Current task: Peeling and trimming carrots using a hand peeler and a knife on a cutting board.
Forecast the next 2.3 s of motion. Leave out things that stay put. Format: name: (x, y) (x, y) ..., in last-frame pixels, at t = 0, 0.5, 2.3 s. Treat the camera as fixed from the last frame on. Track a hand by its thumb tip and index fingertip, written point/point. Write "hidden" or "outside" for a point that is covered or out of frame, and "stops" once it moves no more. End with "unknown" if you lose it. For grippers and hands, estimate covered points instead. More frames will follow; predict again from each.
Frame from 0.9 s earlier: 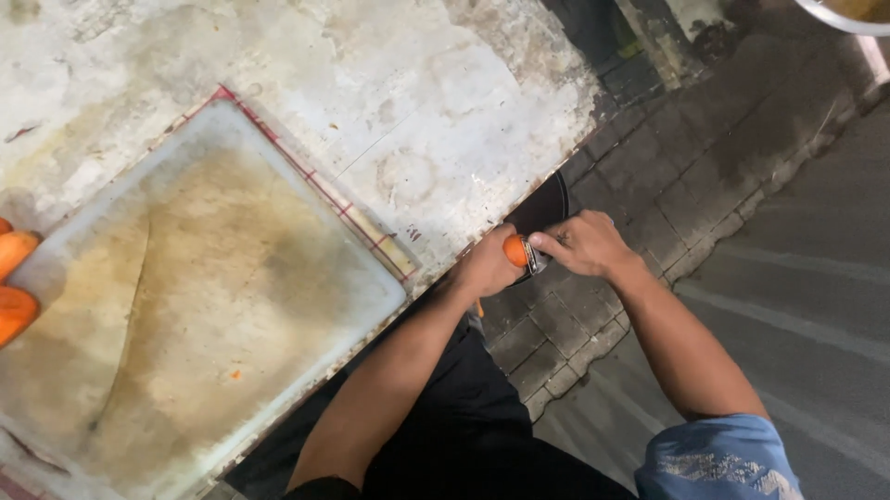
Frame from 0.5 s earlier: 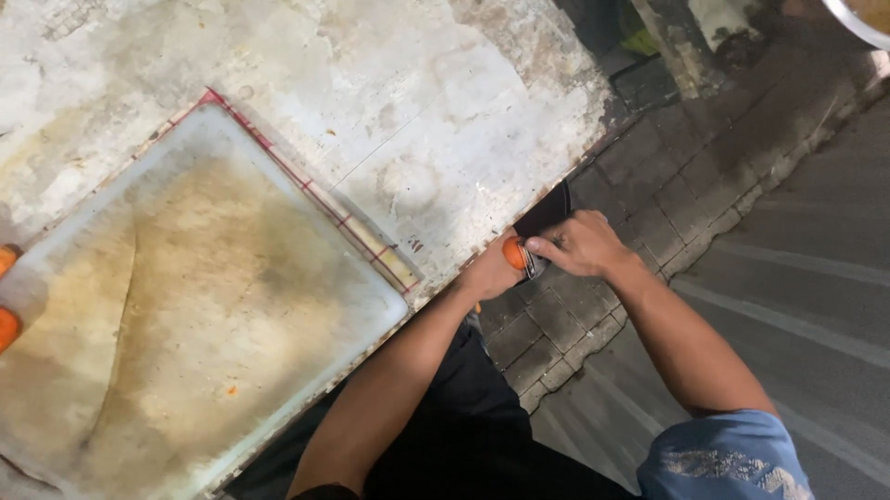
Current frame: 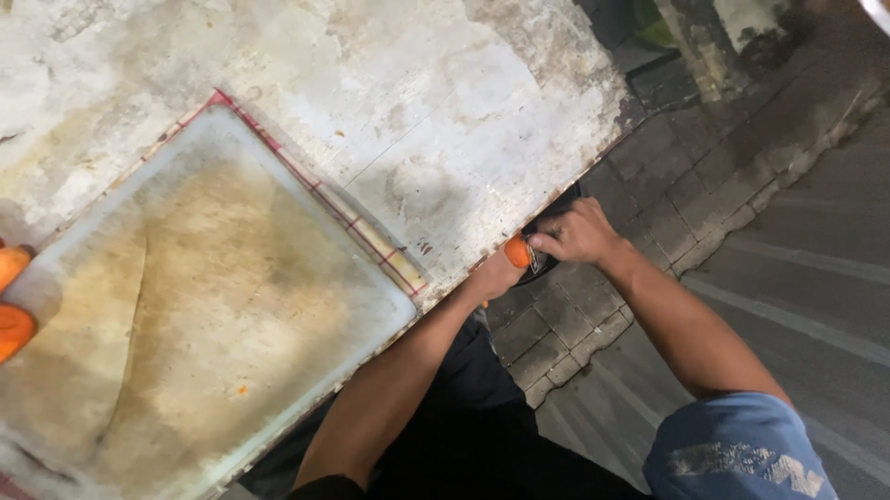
orange carrot: (517, 251) (521, 240) (503, 239)
hand peeler with blue handle: (538, 251) (554, 230) (552, 241)
left hand: (528, 265)/(523, 238) (507, 223)/(522, 217) (516, 248)/(495, 256)
right hand: (529, 242)/(555, 243) (529, 221)/(558, 235) (545, 235)/(566, 236)

